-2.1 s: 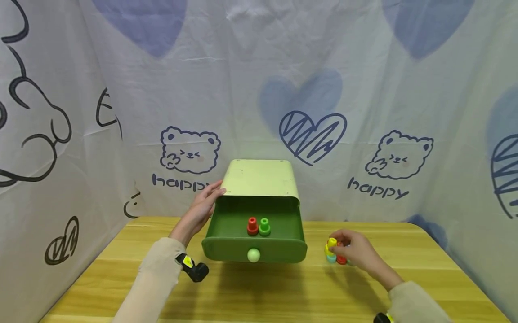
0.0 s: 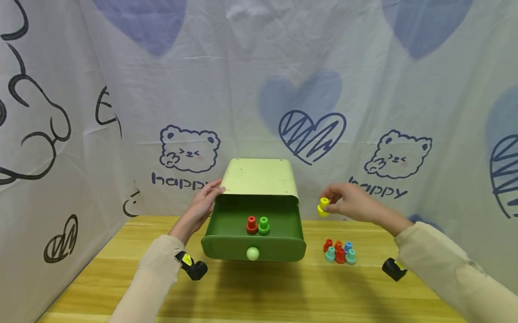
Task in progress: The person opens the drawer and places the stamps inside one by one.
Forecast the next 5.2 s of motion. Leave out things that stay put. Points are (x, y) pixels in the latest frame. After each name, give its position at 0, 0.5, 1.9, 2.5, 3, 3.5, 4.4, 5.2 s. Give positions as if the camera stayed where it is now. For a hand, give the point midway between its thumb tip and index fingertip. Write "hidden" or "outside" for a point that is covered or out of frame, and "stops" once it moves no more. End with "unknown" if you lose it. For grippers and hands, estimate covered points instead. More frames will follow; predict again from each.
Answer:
yellow stamp: (324, 207) (318, 202) (282, 221) (274, 225) stops
right hand: (318, 204) (312, 201) (279, 217) (272, 221) (272, 220) (272, 214) (260, 249) (246, 256)

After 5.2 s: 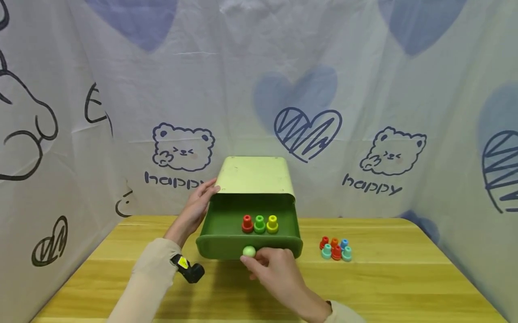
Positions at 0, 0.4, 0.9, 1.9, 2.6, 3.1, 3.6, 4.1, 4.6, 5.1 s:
green drawer with round knob: (249, 235) (251, 229) (252, 219) (252, 207) (253, 203) stops
right hand: (242, 256) (245, 246) (245, 234) (247, 219) (248, 213) (248, 211) (247, 210) (249, 211) (255, 219) (252, 231)

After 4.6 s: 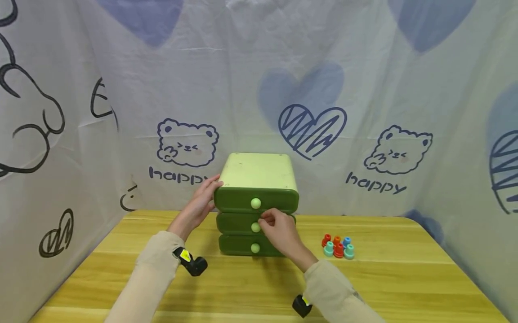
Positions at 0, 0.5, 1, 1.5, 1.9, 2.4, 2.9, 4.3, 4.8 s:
green drawer with round knob: (256, 224) (256, 224) (256, 224) (256, 225) (255, 227) (255, 230) (256, 234) (255, 245) (255, 250)
right hand: (258, 216) (255, 228) (253, 230) (252, 231) (251, 234) (252, 238) (252, 244) (250, 263) (248, 271)

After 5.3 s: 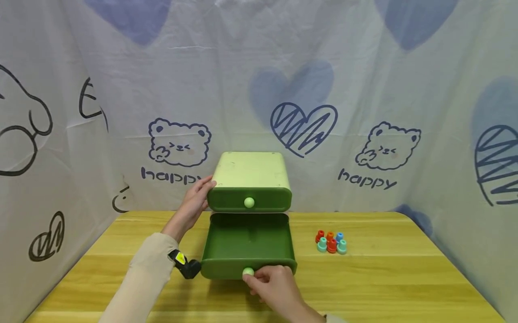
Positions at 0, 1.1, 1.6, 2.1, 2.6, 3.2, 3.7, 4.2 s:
right hand: (244, 276) (310, 236) (333, 228) (333, 237) (333, 238) (335, 244) (335, 244) (335, 238)

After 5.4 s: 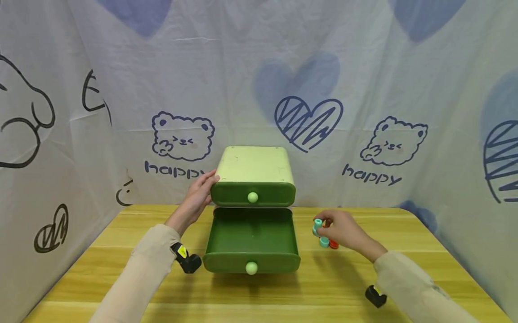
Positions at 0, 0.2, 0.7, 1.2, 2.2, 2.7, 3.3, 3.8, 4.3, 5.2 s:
teal stamp: (317, 227) (313, 227) (301, 222) (288, 220) (255, 241) (250, 241) stops
right hand: (310, 224) (306, 223) (295, 219) (284, 218) (254, 236) (247, 237) (250, 234) (268, 224) (295, 214) (328, 228)

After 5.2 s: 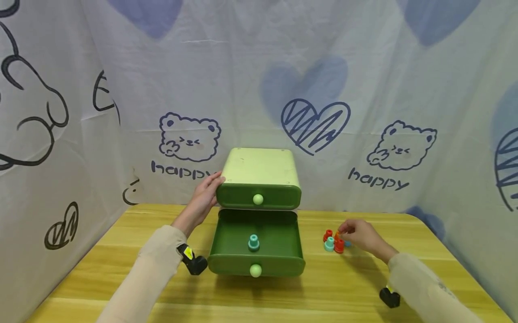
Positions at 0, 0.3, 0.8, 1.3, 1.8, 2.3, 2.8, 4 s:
red stamp: (339, 247) (339, 247) (339, 248) (341, 249) (342, 246) (337, 237) (329, 229) (295, 224)
right hand: (334, 232) (335, 236) (333, 243) (332, 245) (334, 243) (331, 231) (323, 225) (289, 220)

